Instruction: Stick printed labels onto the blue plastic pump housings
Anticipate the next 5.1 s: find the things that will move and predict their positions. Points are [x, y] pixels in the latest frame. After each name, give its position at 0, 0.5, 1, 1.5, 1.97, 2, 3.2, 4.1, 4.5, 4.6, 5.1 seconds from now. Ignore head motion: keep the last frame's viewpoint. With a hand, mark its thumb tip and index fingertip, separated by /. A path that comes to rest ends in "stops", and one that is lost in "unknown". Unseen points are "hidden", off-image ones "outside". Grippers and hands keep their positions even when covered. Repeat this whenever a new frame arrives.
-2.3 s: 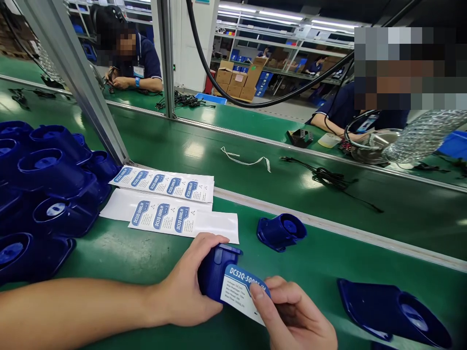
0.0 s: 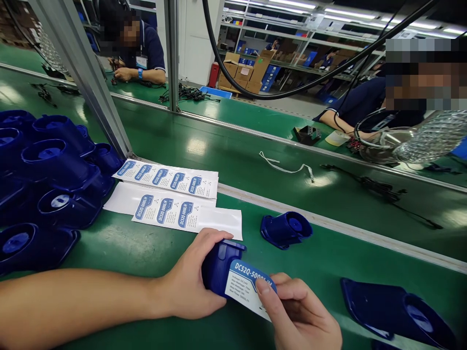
blue plastic pump housing: [222, 266] [222, 267] [221, 267] [221, 267] [221, 267] [221, 267] [221, 268] [231, 275] [228, 278] [227, 276] [239, 253]
blue and white printed label: [250, 288] [248, 287] [247, 287] [247, 287] [247, 286] [247, 286] [245, 285] [244, 288] [245, 298] [244, 293] [252, 261]
left hand: [223, 292]/[237, 239] [221, 292]/[237, 238] [221, 292]/[236, 239] [222, 291]/[237, 239] [222, 292]/[237, 239] [222, 291]/[237, 239] [222, 290]/[236, 245] [225, 293]/[243, 254] [229, 297]/[244, 261] [229, 296]/[236, 251] [226, 275]/[219, 235]
right hand: [258, 280]/[272, 304] [256, 280]/[270, 304] [255, 279]/[268, 303] [255, 279]/[267, 303] [254, 280]/[268, 302] [254, 279]/[268, 302] [251, 275]/[267, 284] [223, 294]/[240, 249] [240, 274]/[250, 266] [247, 266]/[245, 254] [241, 280]/[256, 236]

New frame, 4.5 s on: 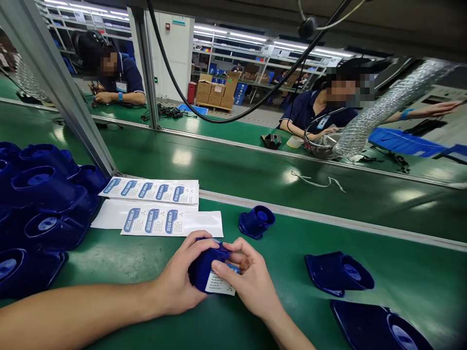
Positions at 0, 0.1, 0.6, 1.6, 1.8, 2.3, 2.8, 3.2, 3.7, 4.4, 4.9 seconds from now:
blue plastic pump housing: [209, 267] [209, 266] [218, 246] [216, 267] [215, 269] [216, 270] [215, 270] [215, 272] [215, 269] [216, 280] [218, 281]
blue and white printed label: [223, 280] [222, 277] [229, 251] [224, 267] [223, 269] [223, 272] [223, 273] [222, 273] [223, 272] [223, 292] [223, 285]
left hand: [213, 285]/[219, 250] [213, 285]/[214, 244] [208, 267]/[200, 233] [214, 282]/[215, 256] [217, 283]/[217, 257] [217, 285]/[221, 257] [216, 289]/[215, 260] [220, 292]/[215, 270] [221, 290]/[217, 244] [225, 277]/[223, 239] [219, 254]/[218, 236]
right hand: [215, 259]/[226, 255] [220, 252]/[222, 246] [221, 269]/[232, 231] [220, 290]/[229, 264] [221, 289]/[231, 262] [221, 291]/[230, 265] [221, 291]/[229, 266] [223, 293]/[231, 274] [225, 290]/[233, 274] [228, 273]/[224, 254] [212, 306]/[221, 271]

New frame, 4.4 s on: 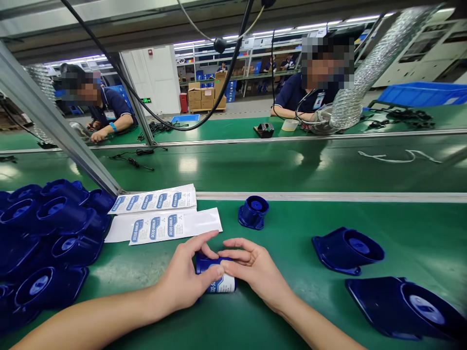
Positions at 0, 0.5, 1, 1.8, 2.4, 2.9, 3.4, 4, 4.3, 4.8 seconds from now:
blue plastic pump housing: [214, 272] [216, 273] [215, 278] [214, 280] [214, 285] [216, 290] [212, 296] [215, 285] [207, 278] [208, 272]
blue and white printed label: [221, 283] [220, 276] [221, 289] [217, 285] [216, 302] [220, 301] [218, 310] [215, 294] [203, 287] [204, 280]
left hand: [221, 269]/[218, 234] [213, 247]/[213, 232] [210, 261]/[215, 244] [202, 258]/[213, 242] [209, 282]/[220, 252] [210, 281]/[219, 252] [200, 294]/[212, 254] [197, 278]/[215, 251] [201, 272]/[209, 252] [210, 277]/[209, 242]
right hand: [221, 264]/[222, 248] [214, 297]/[218, 264] [212, 275]/[225, 273] [203, 305]/[201, 270] [201, 291]/[207, 281] [210, 284]/[210, 281] [226, 271]/[213, 270] [232, 292]/[213, 242] [217, 286]/[213, 242] [215, 280]/[215, 238]

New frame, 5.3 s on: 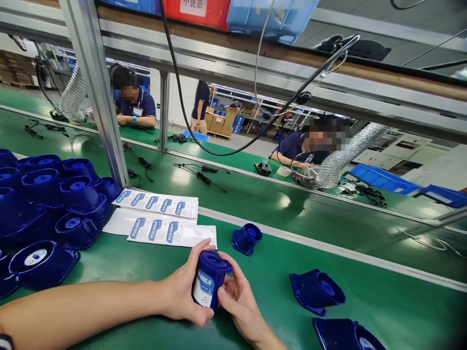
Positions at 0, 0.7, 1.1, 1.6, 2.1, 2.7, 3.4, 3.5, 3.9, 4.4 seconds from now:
blue plastic pump housing: [209, 280] [209, 277] [210, 275] [209, 276] [216, 273] [216, 281] [229, 270] [236, 264] [250, 253] [250, 253]
blue and white printed label: [204, 288] [203, 284] [206, 283] [203, 280] [216, 279] [215, 294] hidden hidden hidden hidden
left hand: [206, 318]/[208, 241] [210, 282]/[207, 237] [208, 284]/[205, 232] [212, 295]/[205, 234] [206, 294]/[207, 241] [199, 299]/[223, 264] [211, 288]/[214, 251] [206, 291]/[216, 255] [212, 296]/[215, 257] [210, 279]/[219, 259]
right hand: [221, 287]/[217, 253] [215, 282]/[216, 252] [220, 281]/[217, 250] [216, 281]/[217, 250] [227, 267]/[213, 257] [218, 275]/[225, 248] [227, 278]/[235, 251] [233, 269]/[242, 245] [201, 249]/[192, 240] [180, 239]/[174, 243]

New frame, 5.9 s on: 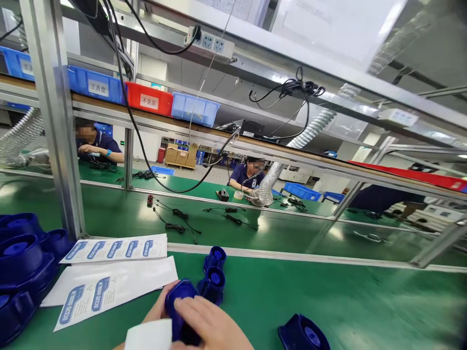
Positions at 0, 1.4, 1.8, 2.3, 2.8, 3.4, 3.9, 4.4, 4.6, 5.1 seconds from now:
blue and white printed label: [149, 336] [197, 271] [204, 256] [212, 253] [212, 254] [203, 257] [205, 297] [197, 309] [196, 311] [195, 316]
blue plastic pump housing: [184, 309] [186, 312] [188, 318] [181, 305] [184, 314] [180, 290] [177, 292] stops
left hand: [183, 313]/[187, 283] outside/[185, 295] [192, 348]/[182, 306] [193, 349]/[178, 292] outside/[181, 300] [188, 337]/[172, 285] [187, 336]/[171, 284] [185, 343]/[176, 287] stops
right hand: [180, 339]/[175, 299] outside/[203, 280] [184, 310]/[209, 266] [198, 314]/[213, 268] [191, 312]/[213, 271] [187, 332]/[208, 272] [209, 291]/[216, 300] [200, 298]/[208, 313] [198, 301]/[207, 316] [199, 309]/[206, 321]

